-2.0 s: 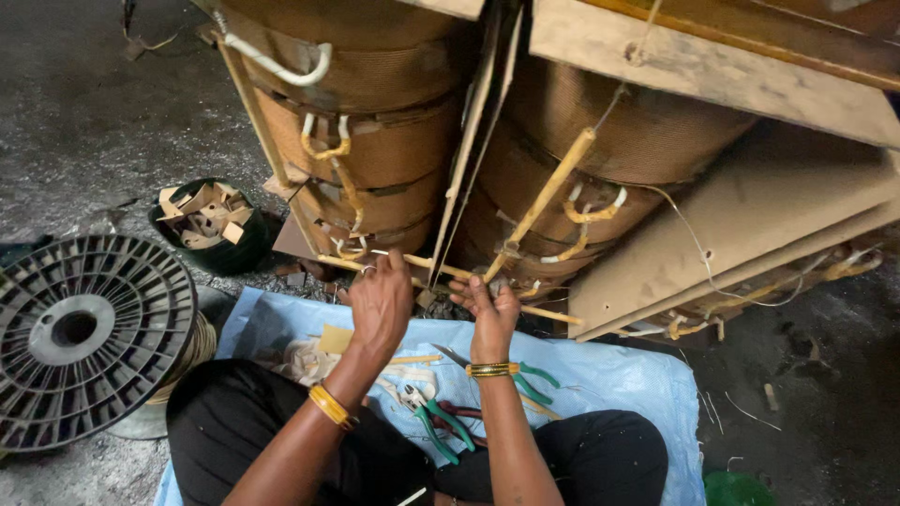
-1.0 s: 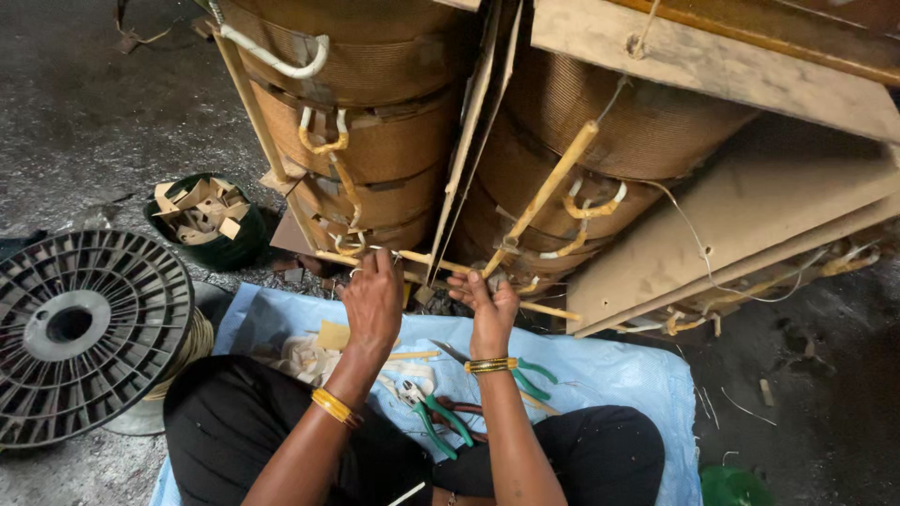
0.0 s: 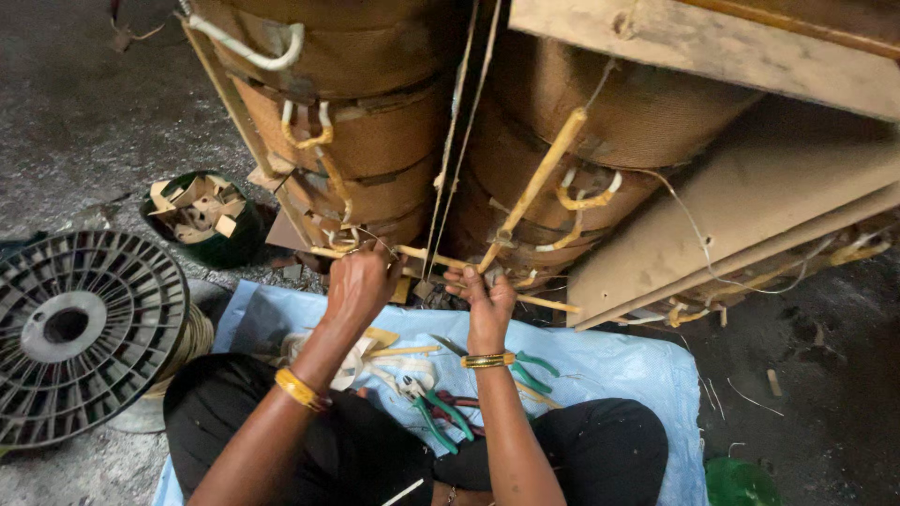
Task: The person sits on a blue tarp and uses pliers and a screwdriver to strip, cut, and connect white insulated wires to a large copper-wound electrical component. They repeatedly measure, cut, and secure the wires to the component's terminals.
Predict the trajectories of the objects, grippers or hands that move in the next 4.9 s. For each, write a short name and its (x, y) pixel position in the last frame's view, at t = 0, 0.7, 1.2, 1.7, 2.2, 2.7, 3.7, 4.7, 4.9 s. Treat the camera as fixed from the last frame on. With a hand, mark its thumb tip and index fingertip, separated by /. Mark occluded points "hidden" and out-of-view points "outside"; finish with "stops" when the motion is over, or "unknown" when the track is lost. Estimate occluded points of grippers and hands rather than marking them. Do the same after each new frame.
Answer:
left hand: (401, 261)/(382, 254) (386, 259)/(368, 266) (379, 262)/(376, 249) (390, 248)/(396, 258) (391, 257)/(385, 261) (384, 254)/(390, 265) (396, 265)/(382, 257) (389, 262)/(379, 257) (386, 274)/(382, 262)

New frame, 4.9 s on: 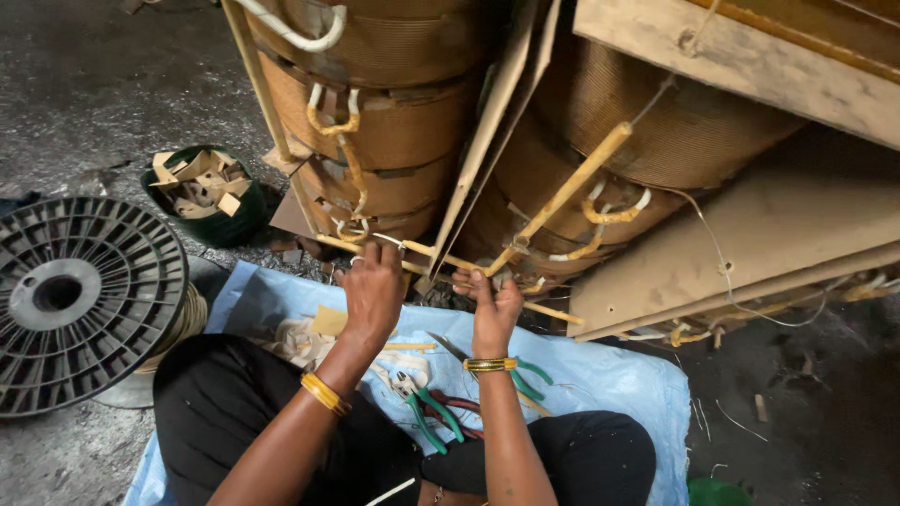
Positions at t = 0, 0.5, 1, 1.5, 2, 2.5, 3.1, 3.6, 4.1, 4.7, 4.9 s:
green-handled side cutters: (420, 403) (420, 403) (420, 403) (420, 403) (420, 403) (420, 403) (420, 403) (420, 403) (420, 403) (434, 311) (401, 277)
short white coil lead wire: (387, 239) (385, 241) (389, 235) (387, 240) (389, 240) (389, 238) (386, 237) (391, 235) (394, 225) stops
left hand: (393, 269)/(389, 257) (392, 268)/(390, 252) (402, 249)/(392, 249) (406, 258)/(380, 270) (391, 260)/(391, 245) (393, 258)/(393, 250) (402, 246)/(409, 252) (394, 252)/(391, 250) (399, 240)/(409, 250) (404, 244)/(413, 239) (405, 241)/(412, 237)
right hand: (477, 270)/(474, 268) (477, 270)/(473, 269) (476, 270)/(472, 269) (478, 270)/(474, 268) (477, 270)/(474, 268) (477, 270)/(474, 268) (477, 269)/(474, 267) (481, 267)/(480, 267) (442, 346)/(462, 338) (431, 336)/(437, 333) (412, 291)/(416, 280)

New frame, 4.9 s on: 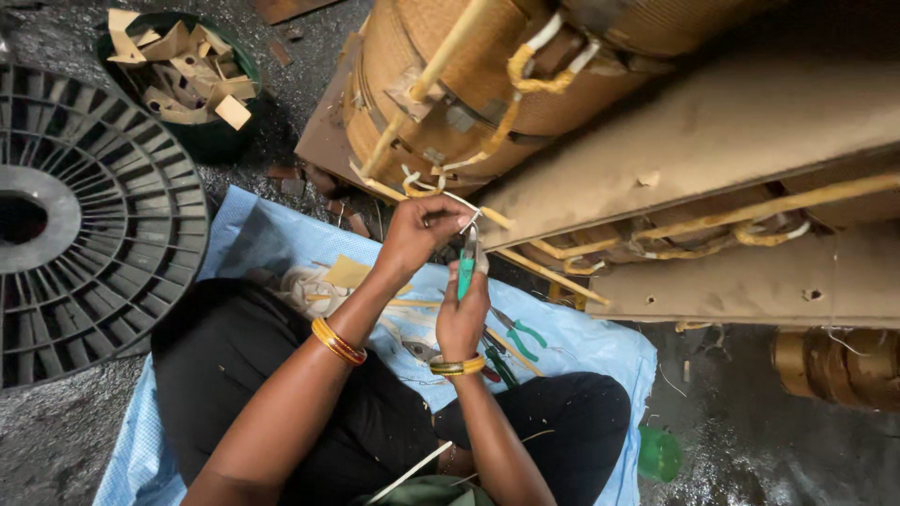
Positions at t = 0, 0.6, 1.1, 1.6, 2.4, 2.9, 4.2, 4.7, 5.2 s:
green-handled side cutters: (467, 264) (456, 262) (441, 287) (399, 340) stops
green-handled needle-nose pliers: (516, 332) (516, 332) (516, 332) (528, 334) (479, 319) (422, 273) (455, 236) (451, 269) (460, 254)
short white coil lead wire: (461, 201) (462, 203) (464, 203) (459, 202) (457, 200) (461, 221) (460, 198) (463, 220) (462, 222)
yellow paper insulating tube: (515, 354) (515, 354) (515, 354) (515, 354) (453, 337) (424, 376) stops
left hand: (465, 220)/(470, 216) (467, 222)/(473, 218) (469, 222)/(474, 221) (462, 217)/(472, 221) (457, 222)/(464, 213) (454, 232)/(473, 209) (465, 239)/(478, 210) (459, 244)/(476, 220) (451, 222)/(477, 213)
right hand: (455, 271)/(460, 260) (443, 263)/(476, 241) (428, 289)/(427, 295) (518, 342)/(519, 317) (473, 328)/(468, 316) (399, 289)/(396, 291) (402, 232)/(372, 227) (423, 266)/(423, 258) (447, 260)/(432, 264)

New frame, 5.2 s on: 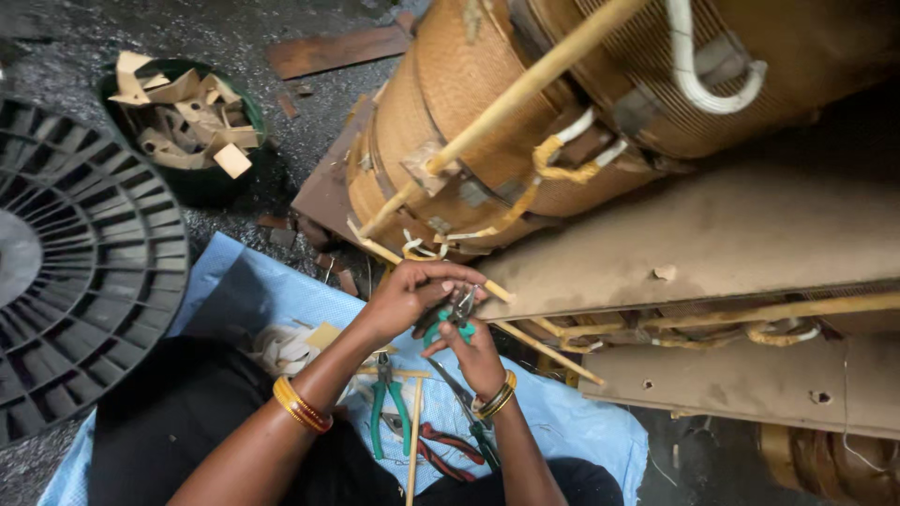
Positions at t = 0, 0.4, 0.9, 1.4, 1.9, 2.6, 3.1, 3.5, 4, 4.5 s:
green-handled needle-nose pliers: (456, 318) (460, 319) (462, 316) (443, 333) (472, 348) (483, 360) (491, 364) (484, 340) (496, 346) (459, 339)
left hand: (450, 286)/(476, 279) (453, 283)/(477, 278) (452, 281)/(478, 277) (452, 282)/(475, 280) (464, 286)/(478, 273) (469, 296)/(480, 284) (465, 294)/(480, 282) (465, 294)/(479, 281) (462, 292)/(478, 282) (456, 286)/(479, 271)
right hand: (441, 322)/(425, 324) (444, 321)/(425, 328) (444, 317)/(430, 328) (431, 332)/(419, 351) (455, 352)/(446, 345) (470, 357)/(462, 379) (470, 364)/(471, 356) (472, 348)/(486, 353) (474, 353)/(482, 373) (448, 339)/(427, 350)

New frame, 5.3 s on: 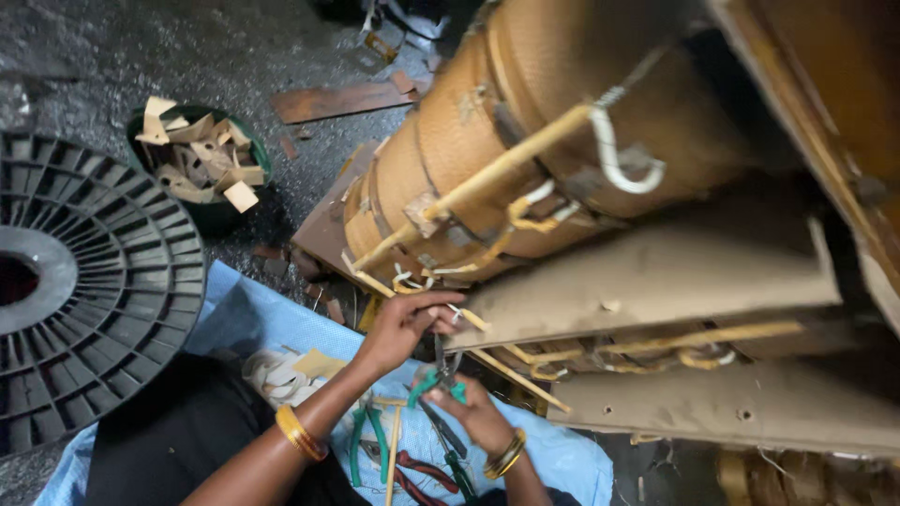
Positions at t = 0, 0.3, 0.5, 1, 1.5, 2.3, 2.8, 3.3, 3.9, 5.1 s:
green-handled needle-nose pliers: (442, 378) (420, 462) (420, 462) (420, 462) (420, 462) (420, 462) (424, 456) (428, 450) (486, 466) (502, 424)
long thin coil lead wire: (768, 417) (768, 417) (768, 417) (768, 417) (768, 417) (713, 428) (660, 432) (661, 412) (651, 428) (680, 431)
left hand: (440, 314)/(462, 298) (432, 330)/(467, 302) (430, 320)/(464, 301) (430, 318)/(438, 308) (478, 337)/(477, 325) (697, 450)/(693, 400) (587, 493)/(599, 441) (509, 492)/(560, 448) outside/(536, 479) outside
right hand: (432, 400)/(422, 390) (439, 443)/(455, 405) (511, 366)/(509, 354) (506, 353)/(499, 352) (512, 368)/(509, 359) outside outside (423, 461)/(448, 444) (481, 491)/(468, 474) (492, 435)/(509, 429)

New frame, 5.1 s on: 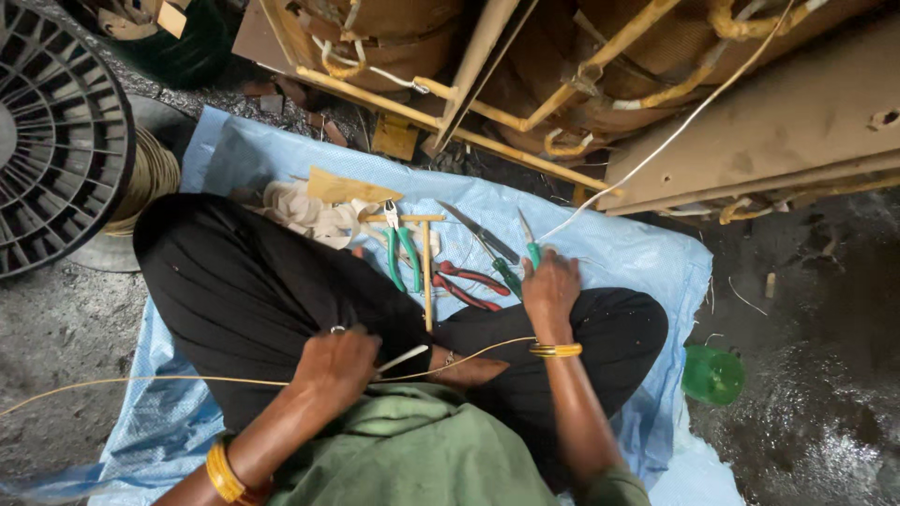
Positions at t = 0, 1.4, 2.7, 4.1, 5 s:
green-handled side cutters: (398, 239) (454, 296) (420, 325) stops
long thin coil lead wire: (675, 135) (675, 135) (675, 135) (699, 163) (753, 123)
long white insulating sleeve: (399, 360) (372, 312) hidden (397, 361) hidden
short white sleeve piece: hidden hidden hidden (544, 320) (624, 233)
left hand: (376, 362)/(377, 336) (404, 275)/(430, 251) (398, 322)/(424, 314) (598, 253)/(600, 255) (690, 164)/(680, 175)
right hand: (523, 260)/(543, 252) (442, 311)/(435, 297) (450, 320)/(456, 293) (554, 299)/(537, 274) (622, 228)/(599, 219)

